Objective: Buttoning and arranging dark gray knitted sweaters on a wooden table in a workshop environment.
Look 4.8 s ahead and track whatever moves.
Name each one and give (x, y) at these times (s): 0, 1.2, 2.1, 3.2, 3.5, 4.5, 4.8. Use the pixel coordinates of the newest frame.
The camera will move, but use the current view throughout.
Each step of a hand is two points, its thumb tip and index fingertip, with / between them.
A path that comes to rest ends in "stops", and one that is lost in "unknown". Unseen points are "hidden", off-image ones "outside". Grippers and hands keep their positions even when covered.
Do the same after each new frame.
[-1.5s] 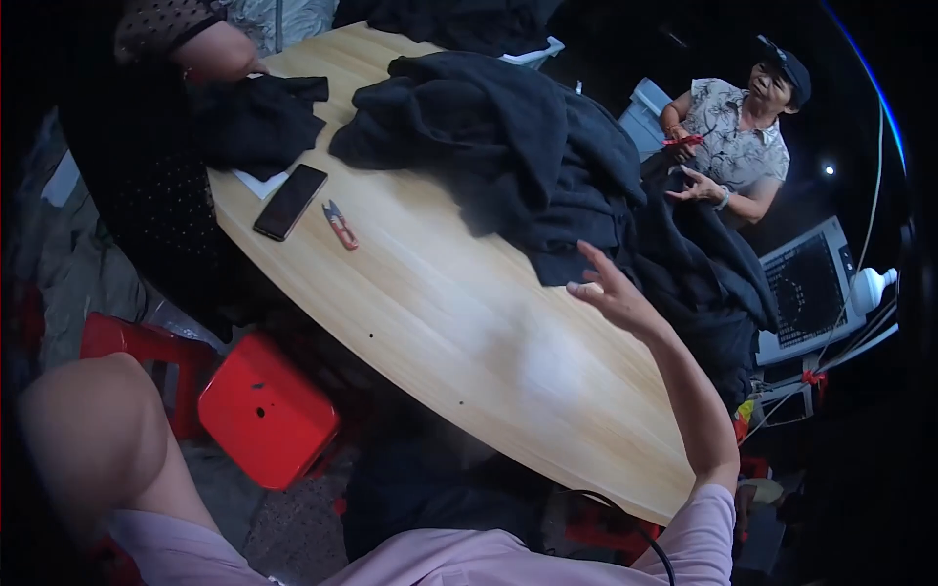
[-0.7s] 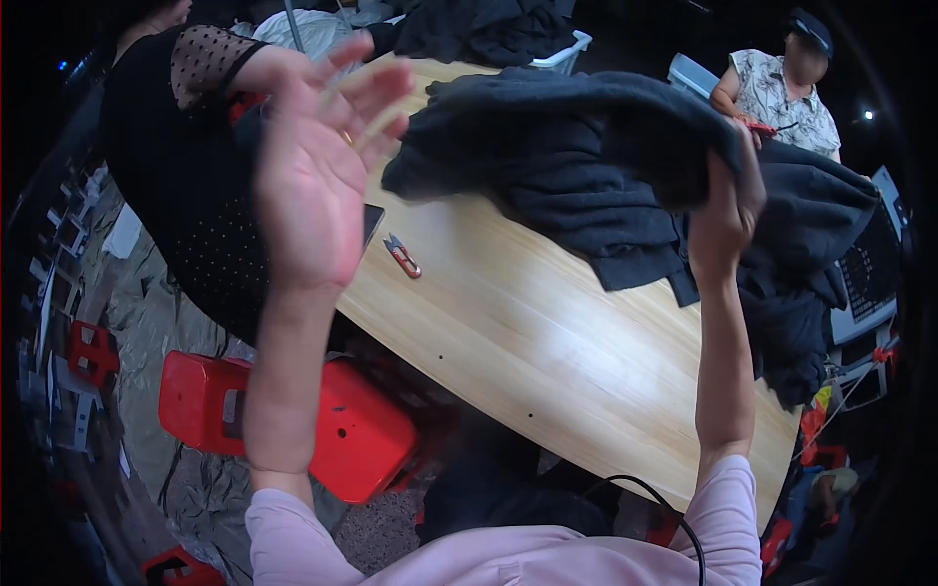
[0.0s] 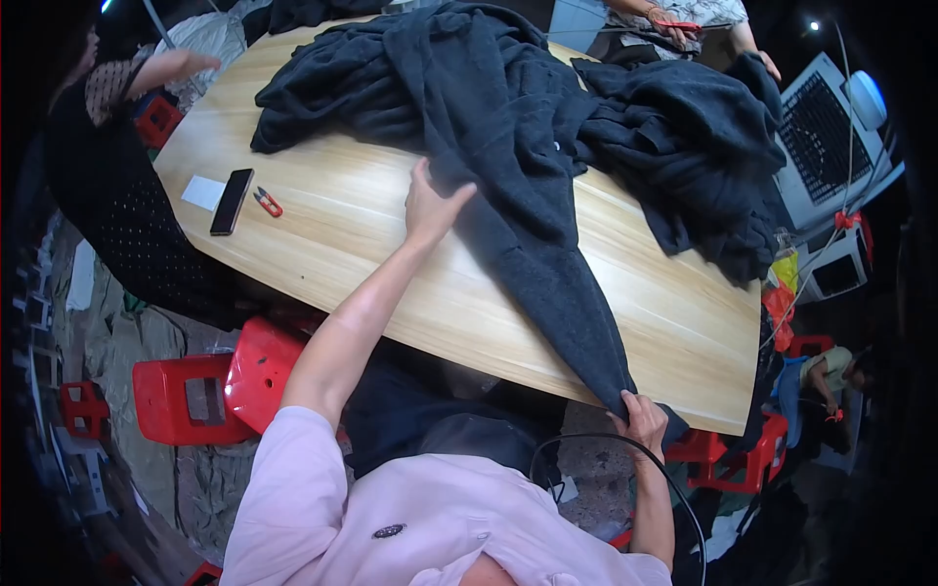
dark gray buttoned cardigan: (506, 183) (537, 228) (515, 307) (508, 310) (543, 312) (522, 331) (506, 320)
left hand: (464, 185)/(422, 168) (476, 243)/(481, 229) (458, 390)/(487, 368) (449, 327)/(440, 322) (440, 257)/(450, 251) (467, 288)/(468, 254) (473, 273)/(473, 251)
right hand: (616, 409)/(627, 393) (593, 395)/(600, 383) (687, 366)/(689, 364) (517, 397)/(537, 332) (551, 385)/(545, 360) (639, 326)/(649, 317) (685, 323)/(693, 326)

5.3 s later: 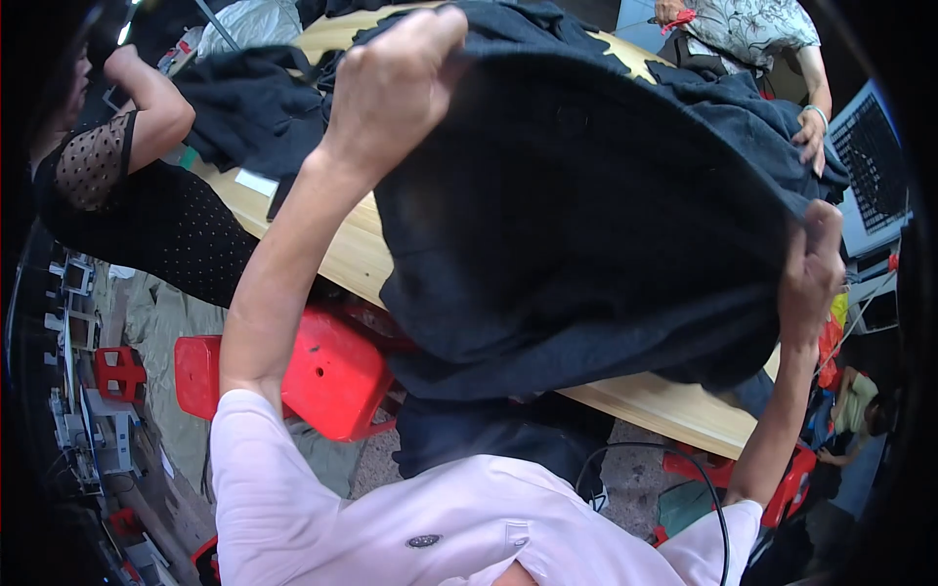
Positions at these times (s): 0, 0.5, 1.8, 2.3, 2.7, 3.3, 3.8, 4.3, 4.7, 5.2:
dark gray buttoned cardigan: (572, 220) (573, 289) (559, 299) stops
left hand: (447, 70)/(450, 55) (430, 219)/(435, 215) (467, 258)/(467, 250) (467, 232)/(475, 222) (463, 271)/(471, 261) (477, 279)/(475, 274) (477, 301)/(475, 286) (483, 295)/(474, 285) (482, 301)/(478, 286) (479, 302)/(473, 293)
right hand: (793, 217)/(803, 215) (734, 294)/(753, 302) (718, 312)/(708, 286) (494, 274)/(485, 261) (487, 298)/(475, 284) (495, 296)/(484, 286) (494, 297)/(492, 295) (497, 297)/(499, 302) (500, 298)/(497, 300) (498, 303)/(496, 308)

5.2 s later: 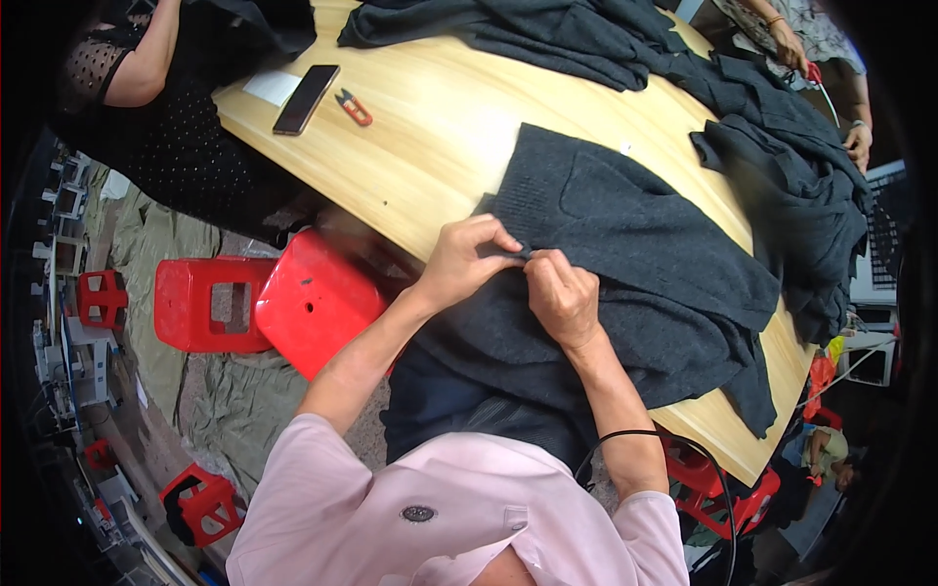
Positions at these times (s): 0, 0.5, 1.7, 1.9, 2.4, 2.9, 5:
dark gray buttoned cardigan: (604, 278) (605, 281) (626, 282) (628, 289) (625, 276) (627, 278) (594, 271)
left hand: (514, 261)/(510, 249) (509, 252)/(511, 249) (565, 230)/(577, 221) (568, 230)/(581, 222) (579, 251)/(574, 242) (586, 260)/(580, 256) (641, 283)/(637, 272)
right hand: (536, 266)/(534, 271) (536, 258)/(537, 267) (581, 265)/(583, 242) (587, 271)/(585, 252) (591, 278)/(591, 264) (597, 272)/(599, 276) (656, 298)/(656, 283)

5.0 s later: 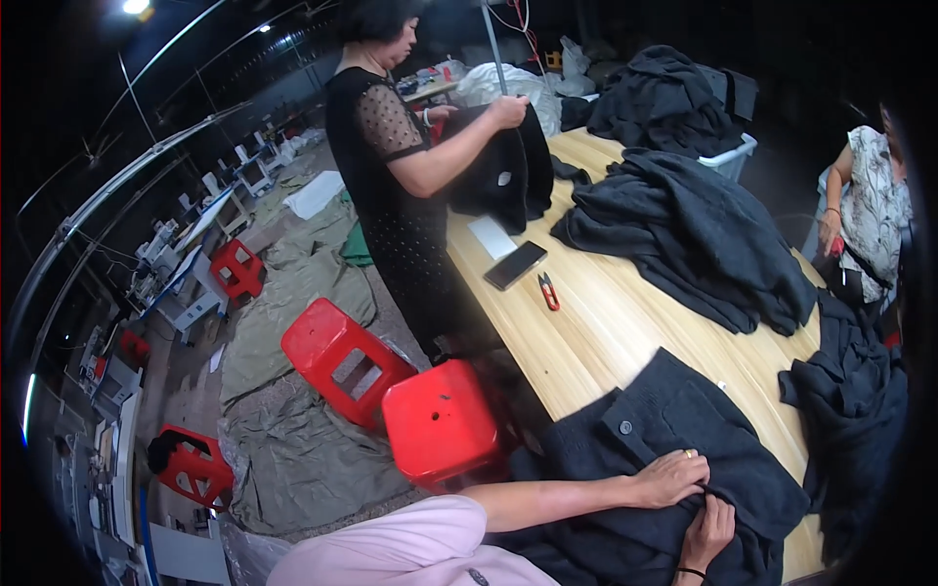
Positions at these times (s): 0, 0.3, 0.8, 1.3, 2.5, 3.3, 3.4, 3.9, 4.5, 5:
dark gray buttoned cardigan: (667, 476) (666, 471) (657, 467) (666, 466) (656, 466) (659, 456) (658, 456) (659, 456) (668, 477) (674, 484)
left hand: (699, 493)/(699, 483) (705, 495)/(703, 487) (706, 499)/(700, 493) (697, 497)/(702, 491) (693, 499)/(693, 493) (700, 497)/(701, 488) (710, 499)/(709, 492) (720, 509)/(717, 503) (710, 508)/(714, 504) (711, 509)/(712, 507)
right hand: (706, 508)/(710, 496) (702, 505)/(706, 499) (706, 510)/(710, 504) (708, 516)/(710, 509) (699, 511)/(701, 512) (711, 511)/(722, 507) (717, 513)/(727, 506) (720, 512)/(722, 512) (712, 521)/(715, 515) (706, 531)/(713, 522)

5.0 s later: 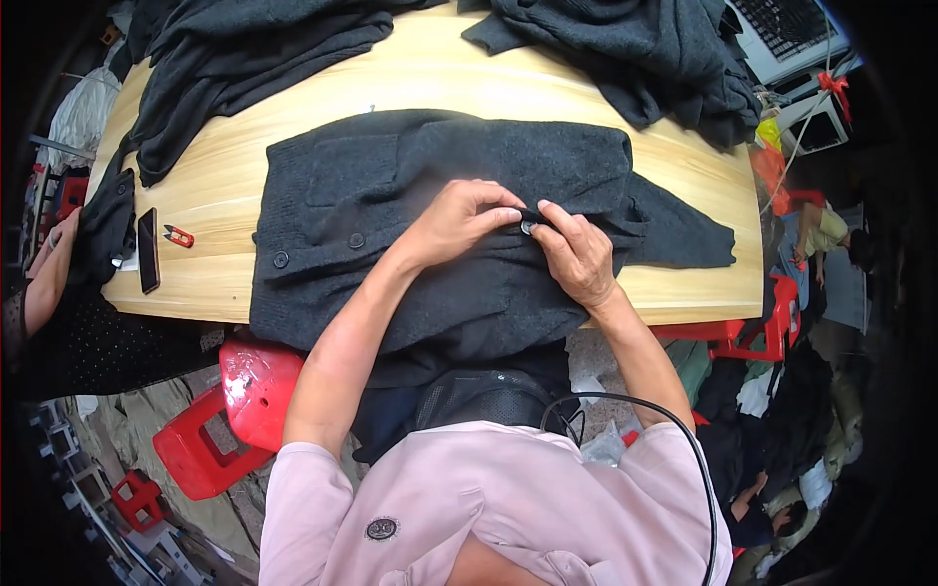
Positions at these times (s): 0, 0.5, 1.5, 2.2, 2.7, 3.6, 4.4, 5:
dark gray buttoned cardigan: (447, 234) (449, 241) (410, 245) (413, 239) (404, 234) (411, 243) (212, 195) (235, 203)
left hand: (517, 216)/(518, 210) (517, 202)/(513, 204) (524, 219)/(520, 218) (528, 217)/(516, 207) (533, 219)/(518, 207) (417, 293)/(397, 217) (313, 273)/(247, 259) (351, 228)/(315, 188)
right hand: (541, 233)/(536, 223) (539, 232)/(537, 225) (544, 224)/(549, 224) (544, 218)/(544, 205) (551, 214)/(550, 208) (569, 242)/(599, 187) (211, 118)/(164, 89) (336, 22)/outside

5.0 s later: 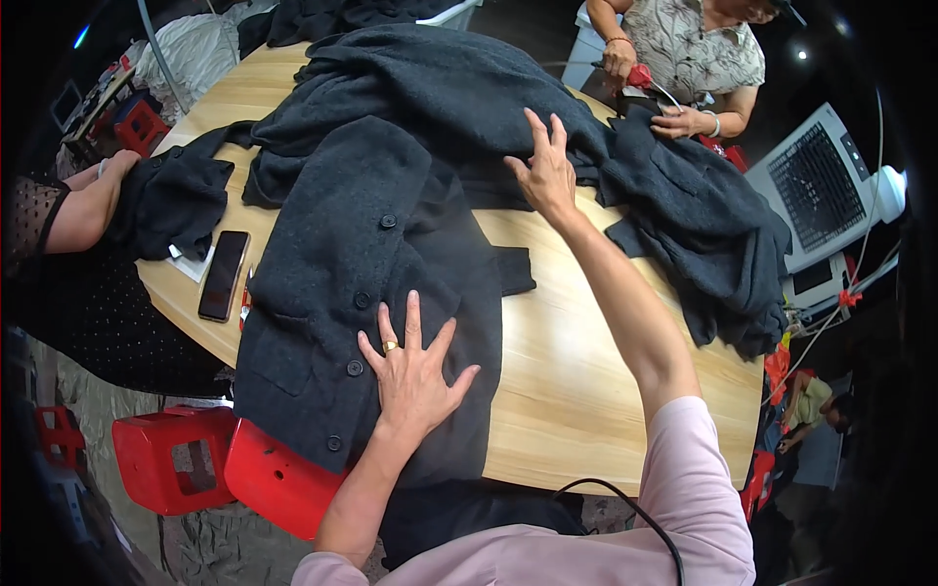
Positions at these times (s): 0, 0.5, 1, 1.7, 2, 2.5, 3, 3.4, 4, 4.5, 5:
dark gray buttoned cardigan: (374, 300) (360, 318) stops
dark gray knitted sweater: (447, 91) (482, 70) (617, 367) (588, 387) (600, 404) (640, 413) (648, 421) (675, 433) (779, 379) (591, 324) (617, 408)
left hand: (472, 372)/(451, 322) (462, 362)/(444, 319) (520, 402)/(534, 368) (485, 455)/(504, 444) (482, 485)/(510, 467) (623, 518)/(623, 519) (575, 419)/(591, 424) (603, 378)/(566, 387) unknown
right hand: (515, 160)/(524, 120) (607, 21)/(594, 7) (691, 451)/(693, 445) (630, 450)/(639, 425) (693, 475)/(703, 471) (676, 482)/(689, 452) (675, 520)/(684, 513) (729, 470)/(739, 462) (898, 353)/(897, 306) (796, 350)/(800, 338) (686, 416)/(698, 403)

